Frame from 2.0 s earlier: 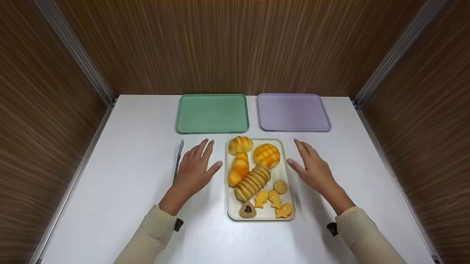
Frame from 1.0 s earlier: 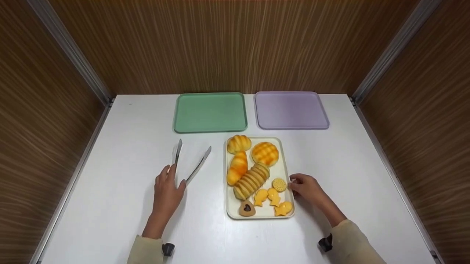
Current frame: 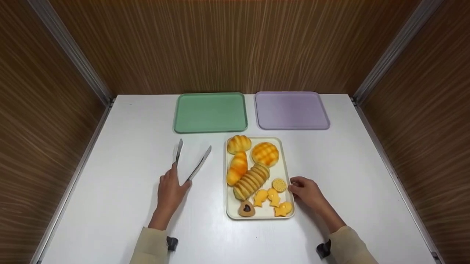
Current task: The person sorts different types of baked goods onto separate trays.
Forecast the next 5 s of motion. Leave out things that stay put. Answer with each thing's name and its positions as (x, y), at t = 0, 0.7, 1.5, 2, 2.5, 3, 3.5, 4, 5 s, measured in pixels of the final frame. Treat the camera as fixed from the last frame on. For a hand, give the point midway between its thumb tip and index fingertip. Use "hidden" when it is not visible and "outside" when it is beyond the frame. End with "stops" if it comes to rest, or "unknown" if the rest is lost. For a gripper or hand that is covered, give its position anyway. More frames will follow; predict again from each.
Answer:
metal tongs: (185, 167) (185, 167) (191, 164) (200, 160) (207, 155) (210, 153) (217, 151) (218, 153) (220, 154)
left hand: (187, 169) (185, 168) (191, 170) (200, 162) (206, 157) (209, 154) (216, 152) (217, 155) (217, 158)

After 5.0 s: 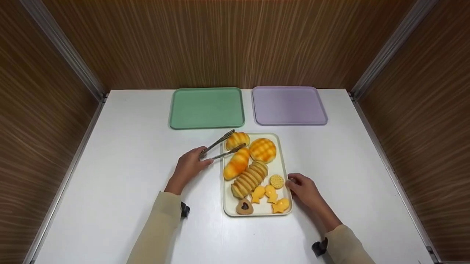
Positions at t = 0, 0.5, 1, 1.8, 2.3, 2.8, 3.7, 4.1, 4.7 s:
metal tongs: (217, 150) (214, 146) (211, 135) (214, 127) (213, 126) (213, 133) (210, 155) (209, 169) (207, 180)
small round striped croissant roll: (237, 141) (236, 135) (232, 122) (231, 115) stops
left hand: (214, 154) (213, 149) (211, 138) (215, 131) (213, 130) (214, 135) (210, 159) (208, 172) (207, 183)

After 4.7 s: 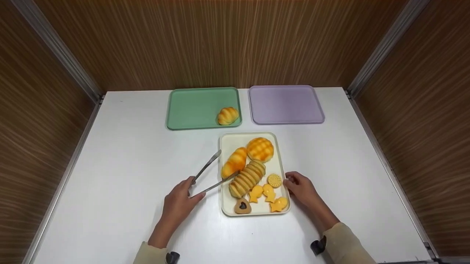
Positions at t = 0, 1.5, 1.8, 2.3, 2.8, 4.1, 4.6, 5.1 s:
metal tongs: (205, 180) (209, 178) (212, 177) (214, 178) (213, 175) (193, 149) (191, 132) (193, 126)
elongated orange bread roll: (234, 163) (234, 163) (234, 163) (234, 163) (233, 160) (213, 131) (205, 115) (206, 111)
left hand: (205, 183) (208, 184) (213, 182) (214, 182) (213, 180) (195, 153) (192, 135) (195, 129)

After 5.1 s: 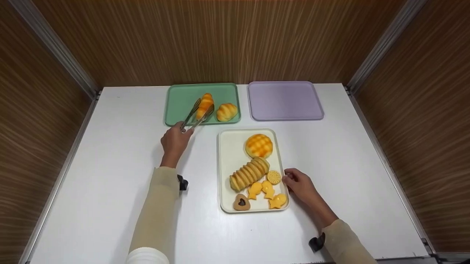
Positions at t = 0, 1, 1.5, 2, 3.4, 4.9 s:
metal tongs: (192, 122) (192, 122) (198, 127) (211, 143) (221, 160) (237, 151)
left hand: (194, 125) (195, 126) (200, 129) (213, 145) (221, 162) (236, 153)

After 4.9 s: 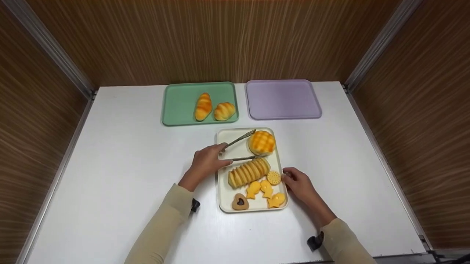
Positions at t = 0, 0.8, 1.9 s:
metal tongs: (235, 150) (236, 149) (225, 145)
round crosshatched bun: (261, 143) (261, 142) (251, 134)
left hand: (234, 152) (235, 150) (225, 148)

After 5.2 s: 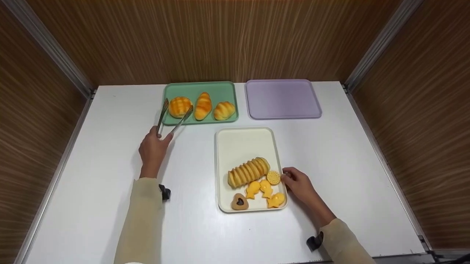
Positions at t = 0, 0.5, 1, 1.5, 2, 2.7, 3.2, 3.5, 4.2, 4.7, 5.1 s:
metal tongs: (167, 126) (184, 141) (205, 163) (214, 181) (213, 184) (215, 186) (216, 185) (214, 181) (201, 149) (197, 127) (197, 115)
long ridged bread loaf: (248, 172) (248, 172) (248, 172) (248, 172) (248, 172) (249, 172) (249, 169) (248, 164) (229, 127) (218, 104) (216, 93)
left hand: (171, 130) (187, 143) (206, 165) (212, 182) (211, 188) (212, 190) (212, 189) (211, 184) (201, 156) (196, 133) (199, 119)

